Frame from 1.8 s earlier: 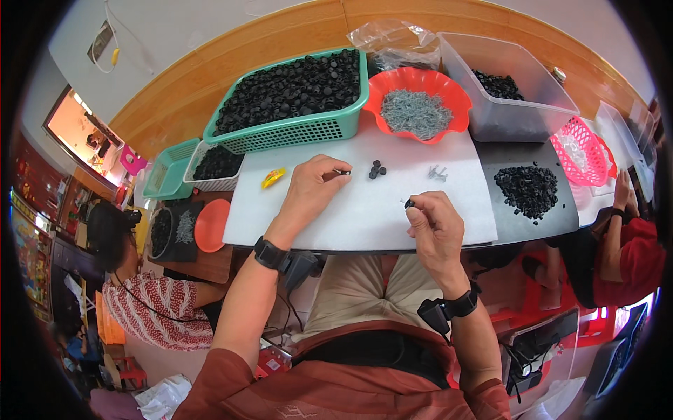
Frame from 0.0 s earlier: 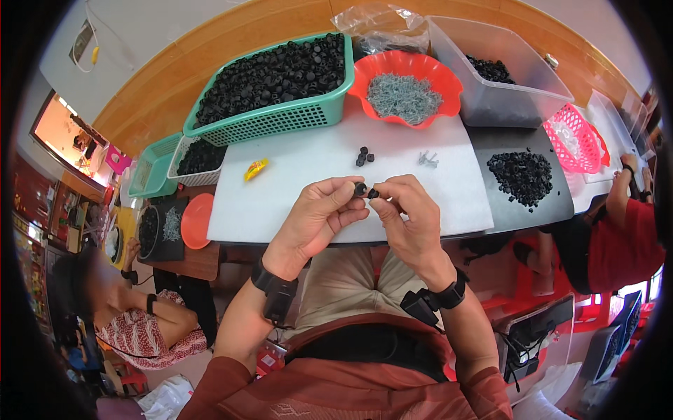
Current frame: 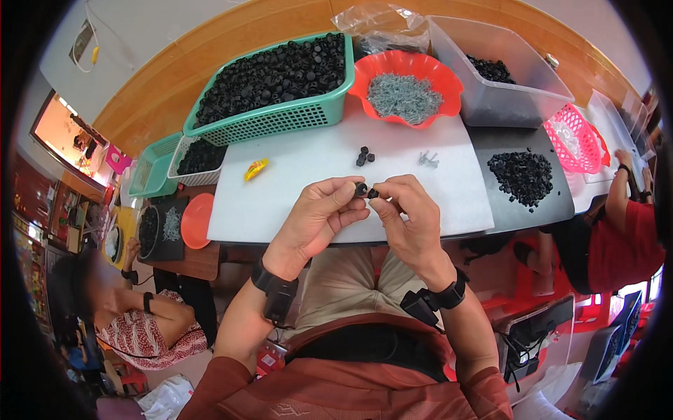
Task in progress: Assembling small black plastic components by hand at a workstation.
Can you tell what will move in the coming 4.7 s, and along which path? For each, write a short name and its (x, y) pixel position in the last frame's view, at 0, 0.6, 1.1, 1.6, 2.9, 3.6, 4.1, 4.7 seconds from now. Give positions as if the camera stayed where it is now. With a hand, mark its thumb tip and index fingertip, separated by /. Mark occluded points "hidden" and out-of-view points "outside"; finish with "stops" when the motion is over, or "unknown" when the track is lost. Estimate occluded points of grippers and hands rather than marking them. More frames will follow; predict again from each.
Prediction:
black plastic housing: (360, 190) (366, 195) (369, 195) (371, 196) (373, 206) (375, 206) (373, 202) hidden
small black plastic plunger: (373, 193) (373, 195) (375, 195) (374, 197) (378, 205) (381, 207) (379, 202) hidden
left hand: (345, 184)/(360, 181) (354, 191)/(369, 185) (358, 192)/(367, 191) (361, 194)/(370, 193) (365, 202)/(365, 194) (367, 202)/(368, 195) (365, 198)/(367, 193) (285, 110)/(281, 103)
right hand: (371, 203)/(376, 189) (372, 204)/(375, 192) (374, 204)/(378, 193) (377, 205)/(378, 194) (370, 216)/(370, 198) (374, 216)/(374, 201) (369, 214)/(371, 194) (377, 212)/(379, 197)

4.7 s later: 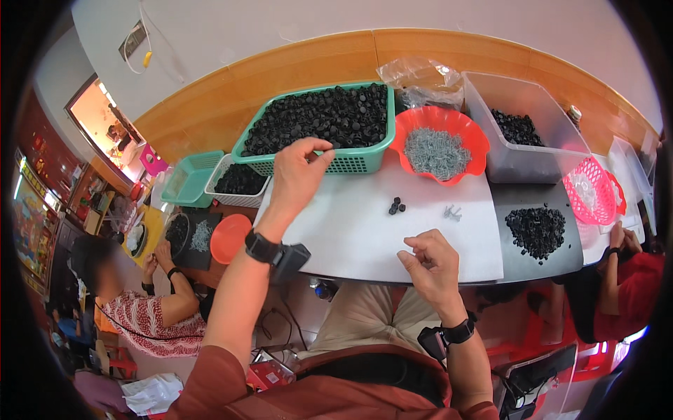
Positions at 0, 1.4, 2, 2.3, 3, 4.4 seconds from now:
small black plastic plunger: hidden (399, 207) (410, 226) stops
left hand: (330, 155)/(327, 148) (398, 215)/(398, 203) (407, 235)/(410, 222) (407, 236)/(410, 224) (411, 240)/(414, 227) (413, 241)/(414, 236)
right hand: (401, 255)/(405, 243) (401, 254)/(402, 246) (470, 219)/(468, 213) (466, 210)/(461, 207) (478, 214)/(473, 211) (427, 255)/(428, 247)

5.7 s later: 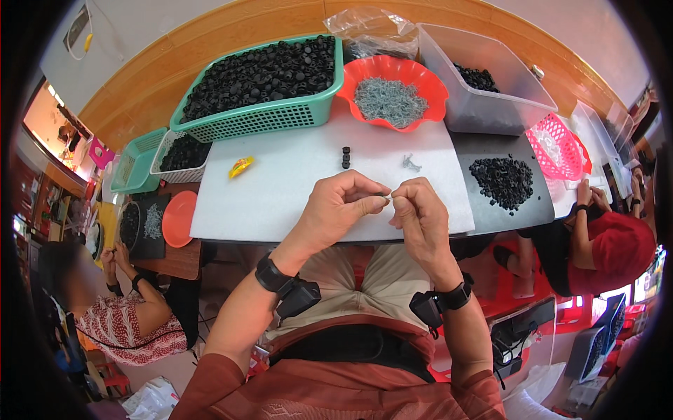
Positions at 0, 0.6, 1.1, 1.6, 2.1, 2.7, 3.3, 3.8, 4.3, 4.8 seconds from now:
small black plastic plunger: hidden (374, 195) (376, 197) (380, 197) (386, 198) (386, 196) (386, 193) (397, 189) (402, 187) (403, 190)
left hand: (380, 202)/(381, 194) (367, 197)/(372, 189) (368, 197)/(376, 191) (373, 198)/(377, 195) (375, 195)/(380, 198) (373, 192)/(382, 183) (373, 191)/(377, 184) (370, 185)/(369, 175) (344, 170)/(338, 157) (335, 160)/(329, 149)
right hand: (395, 199)/(393, 201) (390, 199)/(390, 200) (385, 204)/(388, 201) (386, 200)/(386, 197) (379, 212)/(385, 185) (381, 207)/(388, 185) (387, 200)/(390, 184) (395, 197)/(399, 184) (400, 193)/(402, 184) (403, 195)/(402, 186)

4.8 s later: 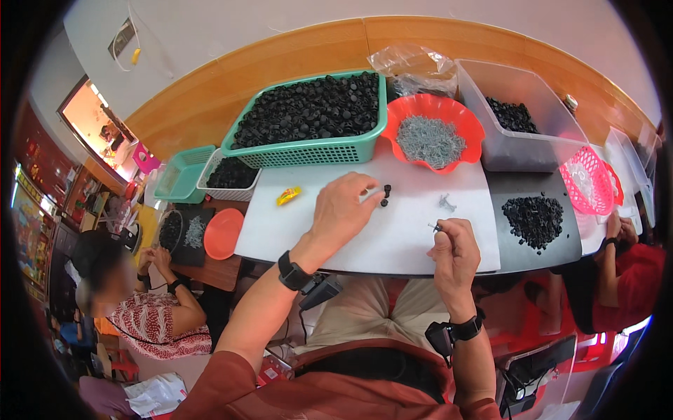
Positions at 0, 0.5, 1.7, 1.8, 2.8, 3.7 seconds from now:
left hand: (377, 196)/(372, 185) (349, 127)/(346, 117) (389, 152)/(389, 140) (390, 160)/(390, 148) (392, 204)/(389, 189) (393, 206)/(392, 196)

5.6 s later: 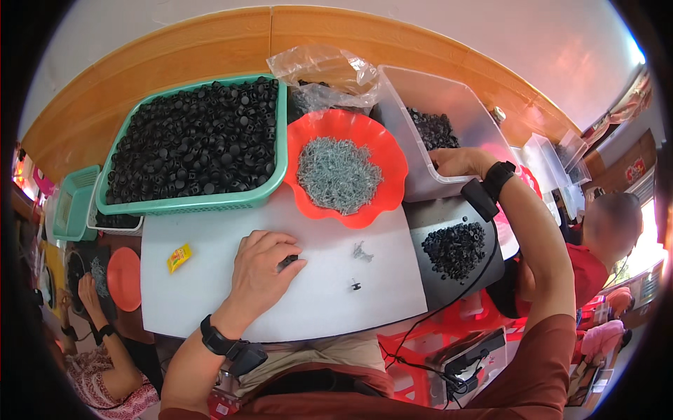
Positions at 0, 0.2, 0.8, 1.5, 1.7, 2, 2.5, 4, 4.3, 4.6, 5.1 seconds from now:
handful of black plastic parts: hidden hidden hidden hidden hidden (447, 141) (462, 151) (283, 255) (285, 254) (285, 257) (297, 269)
right hand: (427, 187)/(413, 171) (426, 184)/(414, 177) (426, 182)/(411, 178) (430, 167)/(428, 171) (433, 160)/(428, 161) (434, 135)/(439, 146) (442, 117)/(436, 132) (281, 248)/(279, 230) (288, 250)/(279, 234) (289, 257)/(279, 242) (295, 254)/(289, 245)

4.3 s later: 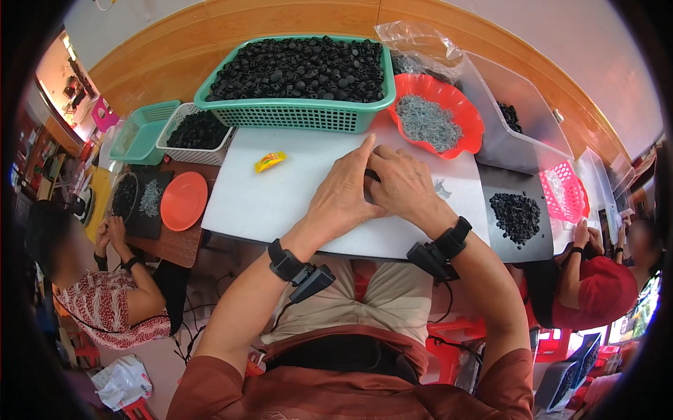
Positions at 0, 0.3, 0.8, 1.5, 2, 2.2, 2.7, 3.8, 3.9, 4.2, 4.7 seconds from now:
handful of black plastic parts: (370, 182) (372, 181) (383, 191) (384, 184) (381, 189) (383, 189) (388, 184) stops
left hand: (386, 211)/(367, 135) (385, 209)/(368, 136) (385, 211)/(371, 143) (385, 212)/(372, 147) (385, 211)/(374, 159) (384, 210)/(374, 161) (382, 210)/(375, 170) (381, 212)/(376, 167) (380, 213)/(376, 167) (383, 213)/(378, 170) (381, 213)/(373, 155)
right hand: (374, 179)/(368, 164) (375, 183)/(369, 168) (384, 177)/(379, 169) (393, 169)/(388, 159) (395, 180)/(383, 172) (398, 180)/(386, 172) (475, 131)/(469, 120) (482, 145)/(467, 129) (483, 146)/(470, 131) (488, 152)/(476, 145) (483, 130)/(477, 119)

